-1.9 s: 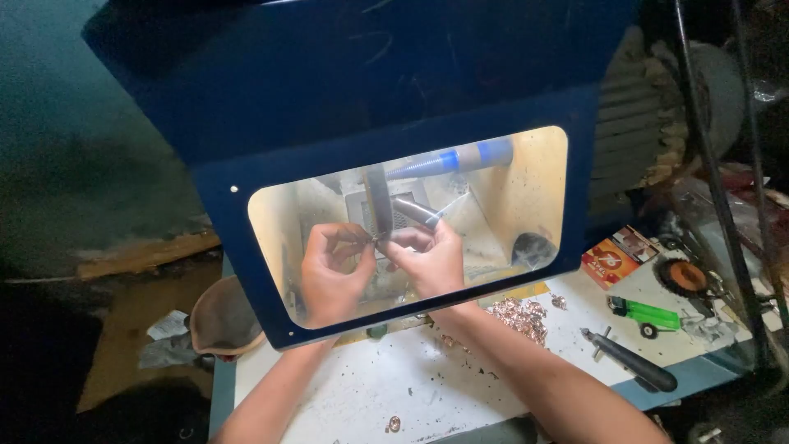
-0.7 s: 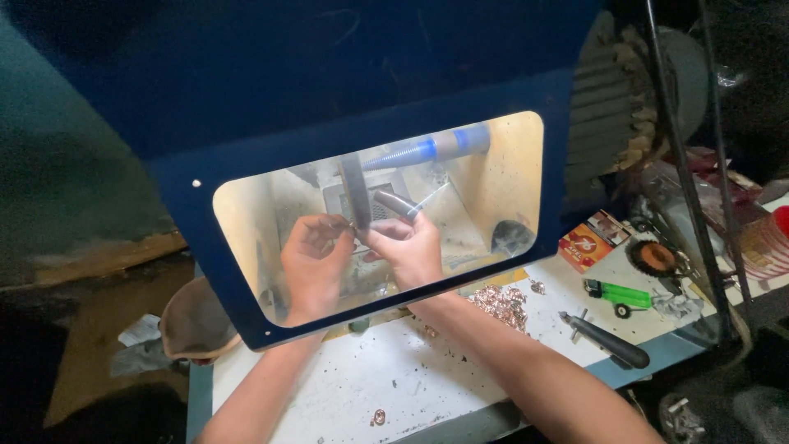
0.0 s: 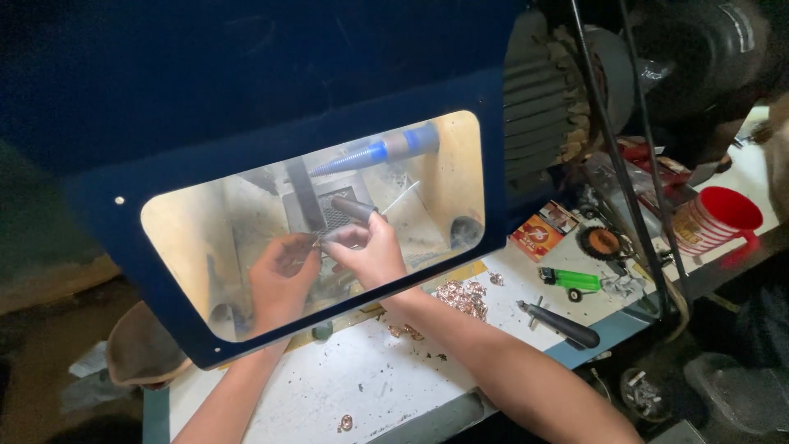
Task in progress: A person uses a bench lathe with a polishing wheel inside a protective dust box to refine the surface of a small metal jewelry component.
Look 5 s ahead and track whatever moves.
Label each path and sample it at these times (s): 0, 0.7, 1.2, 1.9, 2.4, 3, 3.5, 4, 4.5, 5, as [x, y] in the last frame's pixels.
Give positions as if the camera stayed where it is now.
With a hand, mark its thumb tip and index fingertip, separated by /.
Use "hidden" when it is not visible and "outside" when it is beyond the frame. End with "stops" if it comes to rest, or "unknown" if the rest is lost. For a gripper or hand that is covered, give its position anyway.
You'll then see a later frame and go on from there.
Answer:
small copper-colored jewelry piece: [319, 241] [297, 237] [294, 241] [290, 239] [300, 238] [304, 237] [315, 236] [316, 231] [312, 228] [308, 234]
left hand: [317, 254]/[309, 238] [299, 246]/[292, 231] [297, 246]/[293, 235] [291, 243]/[290, 236] [298, 240]/[298, 231] [304, 241]/[301, 229] [309, 243]/[304, 233] [311, 238]/[294, 224] [307, 231]/[288, 217] [310, 241]/[299, 226]
right hand: [322, 245]/[335, 204] [333, 250]/[331, 232] [337, 263]/[343, 266] [349, 379]/[345, 344] unknown

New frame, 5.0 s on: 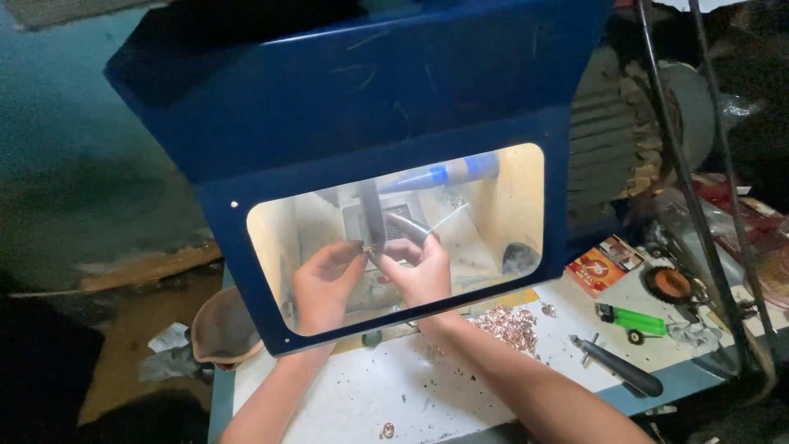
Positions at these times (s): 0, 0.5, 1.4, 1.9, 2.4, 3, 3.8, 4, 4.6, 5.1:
left hand: [368, 257]/[359, 241] [374, 248]/[371, 243] [374, 260]/[363, 244] [373, 254]/[359, 235] [372, 247]/[355, 230] [372, 251]/[356, 226] [363, 244]/[351, 232] [362, 244]/[351, 232] [358, 250]/[349, 239] [363, 253]/[353, 244]
right hand: [365, 251]/[391, 224] [380, 246]/[398, 217] [379, 252]/[392, 232] [378, 252]/[395, 223] [371, 244]/[391, 228] [376, 248]/[393, 223] [366, 242]/[387, 228] [367, 242]/[388, 230] [368, 271]/[379, 240] [368, 267]/[365, 280]

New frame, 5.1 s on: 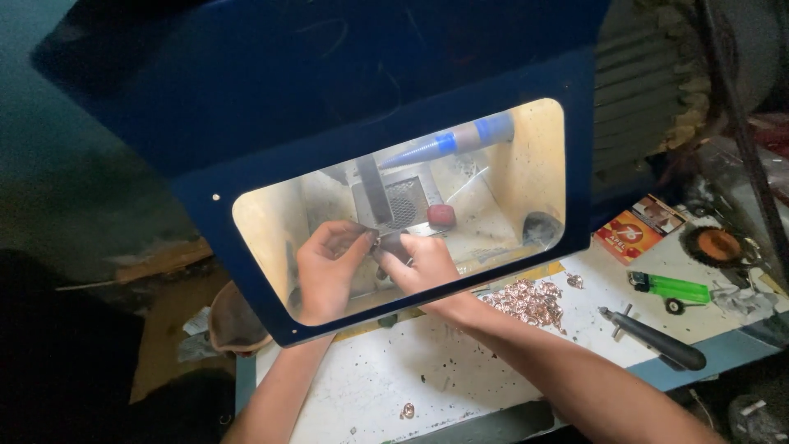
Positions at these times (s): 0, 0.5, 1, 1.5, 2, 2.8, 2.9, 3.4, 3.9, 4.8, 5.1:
left hand: [372, 232]/[360, 223] [376, 233]/[366, 214] [377, 233]/[367, 216] [374, 236]/[364, 220] [371, 235]/[363, 219] [378, 250]/[367, 236] [378, 248]/[371, 231] [375, 241]/[366, 227] [378, 240]/[369, 228] [372, 241]/[359, 222] [374, 254]/[352, 228]
right hand: [378, 247]/[375, 260] [379, 228]/[380, 242] [379, 227]/[378, 241] [380, 231]/[378, 245] [376, 229]/[375, 243] [378, 240]/[382, 262] [380, 239]/[383, 259] [375, 233]/[376, 247] [377, 235]/[381, 251] [370, 234]/[374, 255] [371, 245]/[382, 275]

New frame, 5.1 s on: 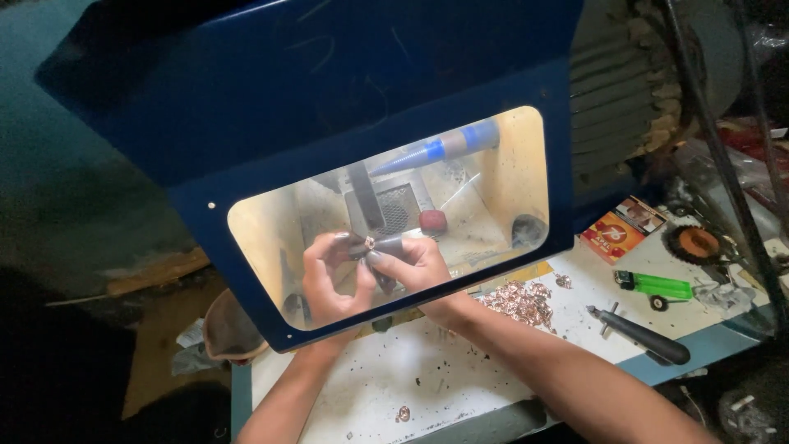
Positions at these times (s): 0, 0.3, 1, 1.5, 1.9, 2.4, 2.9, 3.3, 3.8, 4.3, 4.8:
left hand: [366, 259]/[344, 234] [367, 263]/[349, 236] [366, 262]/[364, 241] [365, 244]/[360, 243] [369, 243]/[371, 243] [373, 251]/[369, 255] [375, 249]/[368, 252] [380, 254]/[364, 246] [376, 253]/[375, 242] [366, 243]/[365, 236] [365, 241]/[366, 234]
right hand: [363, 250]/[374, 280] [366, 255]/[372, 278] [370, 250]/[378, 271] [372, 245]/[372, 248] [376, 236]/[376, 248] [379, 242]/[382, 253] [376, 244]/[377, 252] [377, 248]/[379, 256] [377, 256]/[387, 265] [372, 257]/[374, 259] [377, 248]/[380, 256]

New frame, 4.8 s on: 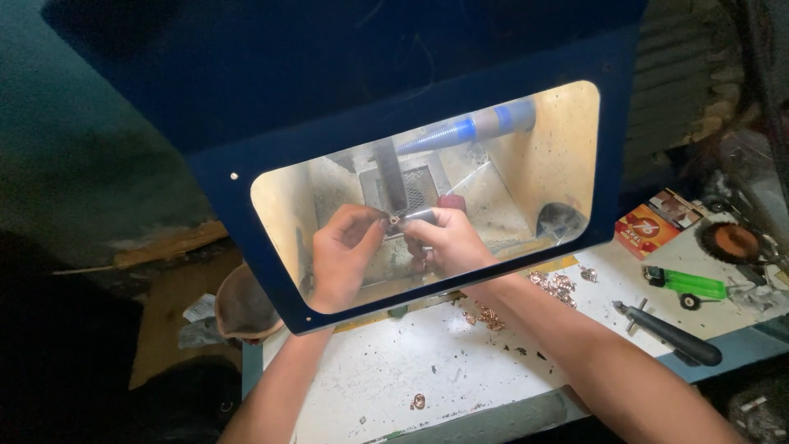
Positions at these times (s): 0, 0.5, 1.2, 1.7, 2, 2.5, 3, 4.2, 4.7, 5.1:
left hand: [384, 222]/[385, 215] [387, 209]/[390, 210] [384, 205]/[386, 208] [378, 217]/[380, 217] [386, 224]/[390, 222] [387, 225]/[389, 215] [389, 220]/[385, 211] [390, 216]/[388, 211] [386, 221]/[381, 213] [390, 234]/[384, 218]
right hand: [397, 231]/[400, 239] [401, 213]/[413, 218] [396, 213]/[408, 220] [395, 229]/[400, 240] [394, 233]/[399, 244] [392, 234]/[397, 247] [394, 221]/[401, 236] [384, 210]/[395, 228] [388, 221]/[400, 243] [387, 233]/[393, 251]

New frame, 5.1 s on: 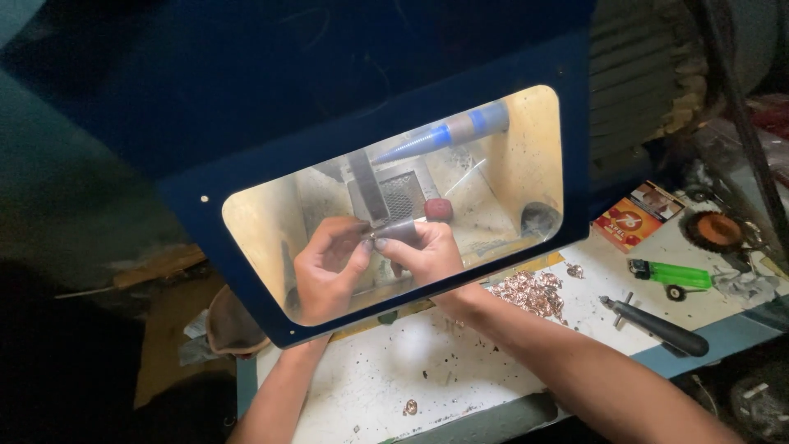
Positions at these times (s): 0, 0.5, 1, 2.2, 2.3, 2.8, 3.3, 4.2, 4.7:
right hand: [369, 242]/[377, 259] [369, 247]/[367, 250] [386, 242]/[404, 267] [373, 228]/[382, 249] [373, 227]/[381, 246] [368, 222]/[379, 241] [367, 238]/[383, 265] [370, 242]/[375, 266] [377, 228]/[382, 243]

